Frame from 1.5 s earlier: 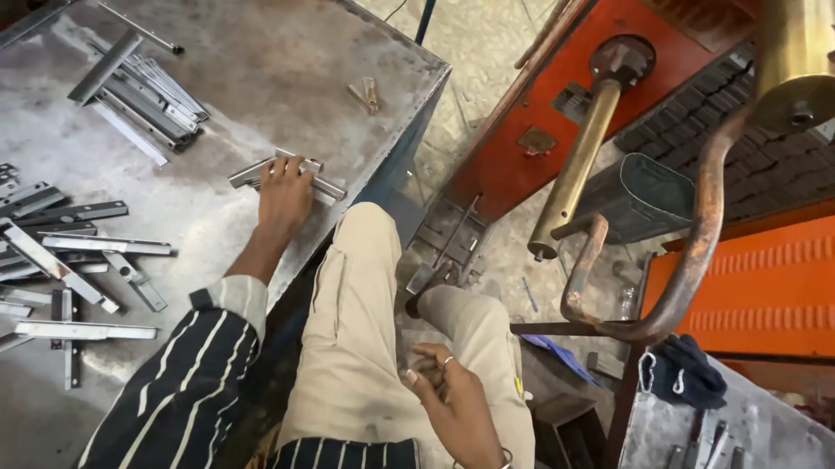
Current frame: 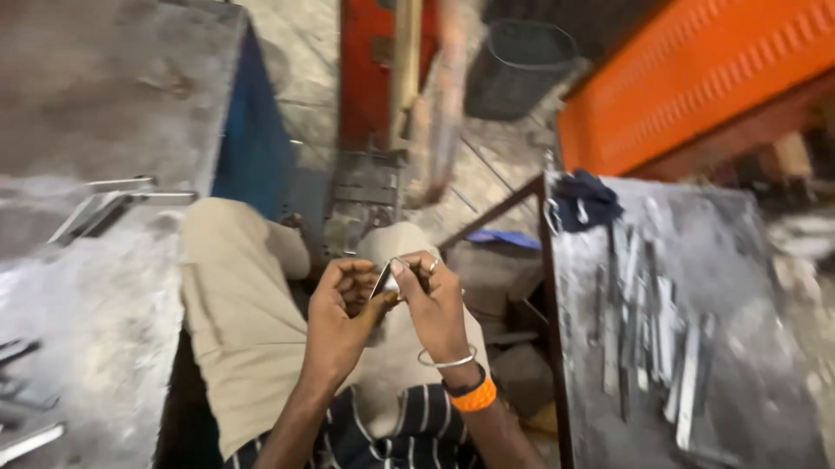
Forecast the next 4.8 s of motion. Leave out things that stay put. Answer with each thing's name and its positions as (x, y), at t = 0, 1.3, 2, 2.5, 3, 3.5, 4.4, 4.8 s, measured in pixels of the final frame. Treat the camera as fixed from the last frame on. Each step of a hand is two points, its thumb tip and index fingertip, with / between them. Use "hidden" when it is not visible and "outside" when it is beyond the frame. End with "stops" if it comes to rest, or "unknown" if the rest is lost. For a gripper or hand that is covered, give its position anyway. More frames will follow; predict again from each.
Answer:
short metal channel: (382, 280) (491, 295) (460, 282) (399, 279) (335, 263) (350, 258) (376, 268) hidden
long metal channel with holes: (594, 306) (604, 293) (586, 292) (417, 261) (424, 258) (414, 303) (396, 265) (383, 262)
left hand: (389, 291)/(373, 268) (510, 295)/(502, 282) (488, 302)/(466, 253) (396, 279)/(398, 259) (329, 260)/(330, 244) (336, 257)/(341, 240) (364, 264)/(385, 253) (373, 258)/(394, 241)
right hand: (396, 267)/(392, 270) (609, 316)/(620, 318) (594, 304)/(597, 302) (444, 295)/(442, 279) (450, 297)/(447, 279) (410, 306)/(405, 294) (413, 309)/(410, 274) (402, 309)/(400, 278)

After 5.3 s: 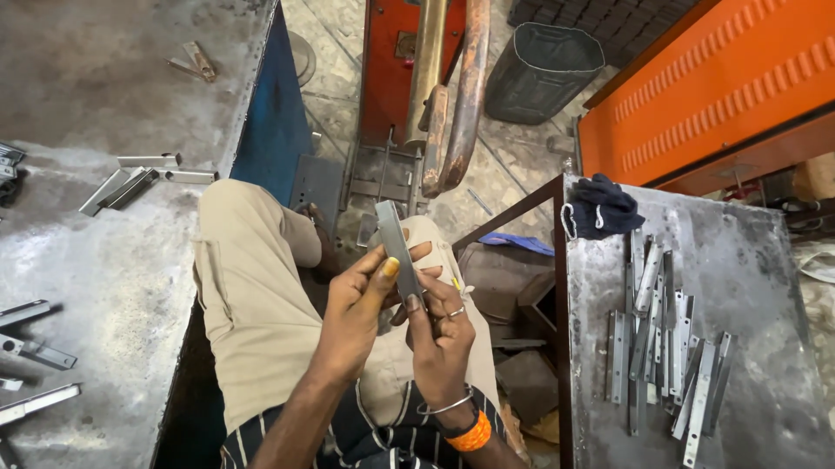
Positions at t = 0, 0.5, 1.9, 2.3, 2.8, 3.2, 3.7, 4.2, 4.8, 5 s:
long metal channel with holes: (399, 254) (405, 254) (412, 255) (448, 235) (446, 227) (447, 212) (448, 160) (455, 175) (461, 244) (427, 227)
left hand: (390, 259)/(408, 235) (397, 259)/(419, 238) (404, 261)/(421, 234) (436, 234)/(379, 182) (436, 225)/(387, 177) (429, 205)/(393, 163) (445, 236)/(435, 182) (456, 263)/(438, 205) (452, 323)/(436, 266) (384, 265)/(392, 229)
right hand: (410, 302)/(415, 277) (416, 304)/(420, 277) (419, 305)/(425, 281) (449, 286)/(460, 264) (445, 278)/(456, 251) (440, 278)/(460, 223) (436, 228)/(454, 182) (447, 243)/(462, 200) (449, 298)/(463, 260) (425, 293)/(441, 252)

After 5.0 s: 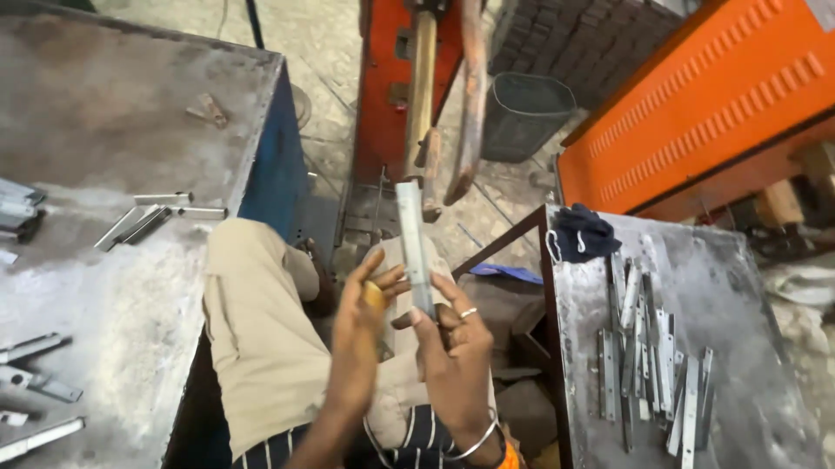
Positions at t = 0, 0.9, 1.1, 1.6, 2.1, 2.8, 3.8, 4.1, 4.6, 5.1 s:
long metal channel with holes: (415, 250) outside outside outside outside outside hidden hidden hidden hidden
short metal channel: (119, 228) (119, 228) (119, 228) (145, 224) (140, 257) (112, 262) (437, 287) (470, 289) (478, 299) (431, 296)
long metal channel with holes: (608, 375) (608, 375) (608, 375) (608, 375) (608, 375) (608, 375) (608, 375) (608, 375) (609, 318) (496, 297)
short metal channel: hidden (140, 224) (140, 224) (157, 221) (153, 249) stops
short metal channel: hidden (149, 226) (149, 226) (156, 235) (161, 242) stops
left hand: (375, 288)/(382, 255) (2, 391)/outside (100, 320)/(84, 326) (159, 240)/(142, 232) (161, 276)/(138, 260) (122, 284)/(91, 283) (426, 299)/(432, 280) (439, 282)/(450, 278) (441, 286)/(457, 289) (400, 286)/(412, 283)
right hand: (415, 314)/(429, 275) (328, 352)/(320, 336) (323, 353)/(321, 346) (333, 338)/(341, 340) (324, 344)/(328, 345) (324, 340)/(327, 342) (444, 309)/(438, 316) (573, 315)/(571, 315) (604, 332)/(598, 334) (489, 297)/(504, 279)

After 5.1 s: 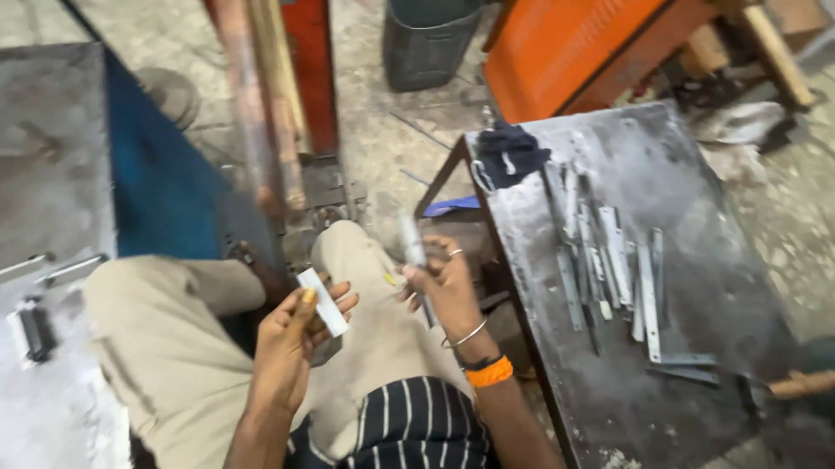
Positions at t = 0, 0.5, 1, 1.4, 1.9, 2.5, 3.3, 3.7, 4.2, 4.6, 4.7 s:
long metal channel with holes: (416, 267) (250, 303) (246, 296) (258, 293) (264, 290) (263, 297) (299, 253) (309, 249) (273, 208) (286, 204) (288, 208)
left hand: (305, 291)/(324, 280) (260, 301)/(285, 280) (252, 292)/(286, 267) (264, 294)/(302, 277) (264, 291)/(295, 264) (252, 291)/(289, 269) (280, 249)/(244, 219) (293, 247)/(263, 217) (267, 264)/(263, 234) (304, 273)/(278, 232) (309, 278)/(283, 241)
right hand: (410, 269)/(425, 242) (282, 323)/(283, 304) (304, 330)/(298, 297) (314, 329)/(309, 296) (315, 329)/(308, 297) (305, 347)/(293, 295) (329, 301)/(330, 266) (333, 305)/(340, 260) (307, 266)/(301, 202) (319, 268)/(314, 209) (314, 270)/(314, 212)

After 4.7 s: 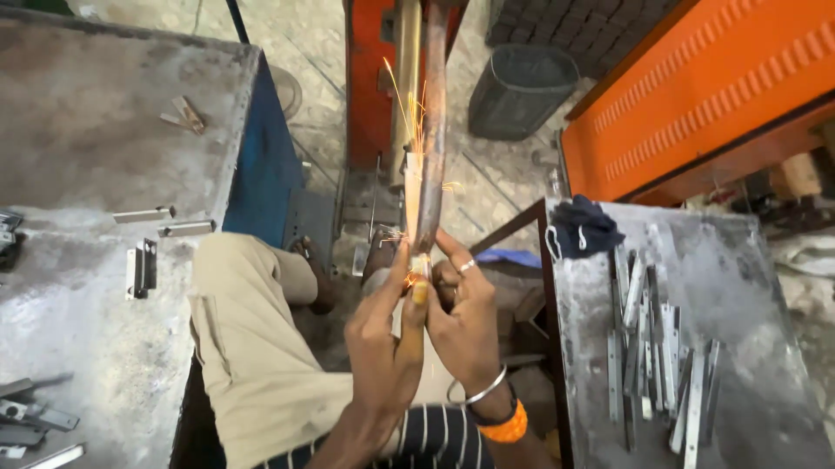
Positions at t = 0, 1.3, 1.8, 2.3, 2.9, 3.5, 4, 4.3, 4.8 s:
long metal channel with holes: (416, 221) outside outside outside hidden hidden hidden hidden hidden
short metal channel: (133, 272) (133, 272) (133, 272) (155, 329) (280, 283) (411, 321) (460, 319) (453, 320) (453, 322)
left hand: (421, 290)/(403, 249) outside (145, 305)/(122, 296) (155, 348)/(155, 346) (279, 327)/(248, 286) (423, 329)/(418, 308) (455, 314)/(461, 305) (446, 311)/(453, 304) (446, 313)/(454, 307)
right hand: (419, 283)/(432, 230) (263, 408)/(255, 376) (181, 337)/(183, 340) (182, 334)/(178, 335) (282, 273)/(276, 258) (569, 280)/(566, 281) (637, 282)/(643, 287) (639, 288)/(643, 292) (640, 271)/(653, 271)

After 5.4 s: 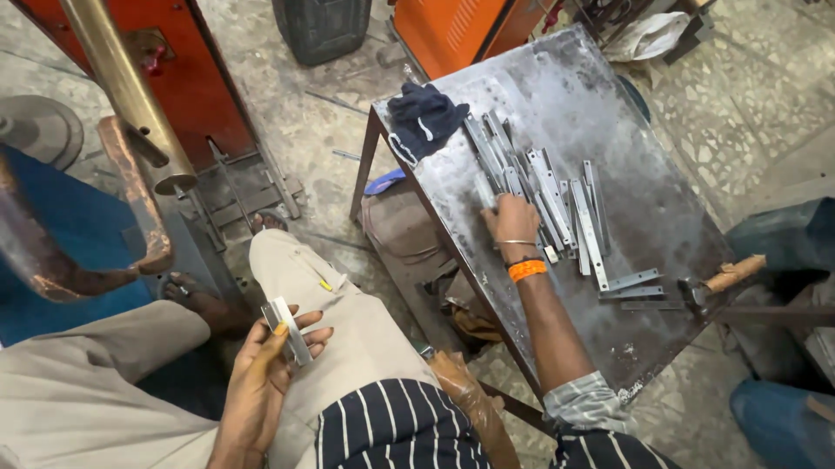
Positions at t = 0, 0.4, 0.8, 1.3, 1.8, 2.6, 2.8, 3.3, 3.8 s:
short metal channel: (288, 331) (279, 337) (196, 362) hidden hidden hidden hidden hidden hidden
long metal channel with holes: (488, 202) (485, 200) (326, 281) (124, 396) (108, 400) (123, 385) (126, 384) (127, 388) (145, 385)
left hand: (278, 326)/(294, 310) (267, 331)/(285, 315) (212, 353)/(194, 327) (140, 402)/(163, 357) (50, 430)/(120, 353) (77, 432)/(141, 349) (78, 437)/(142, 349) (73, 442)/(151, 360) (108, 436)/(171, 365)
right hand: (481, 214)/(495, 211) (485, 211)/(500, 208) (324, 310)/(332, 277) (143, 427)/(129, 399) (169, 433)/(149, 394) (192, 417)/(181, 390) (195, 419)/(184, 391) (198, 418)/(189, 392) (211, 421)/(205, 395)

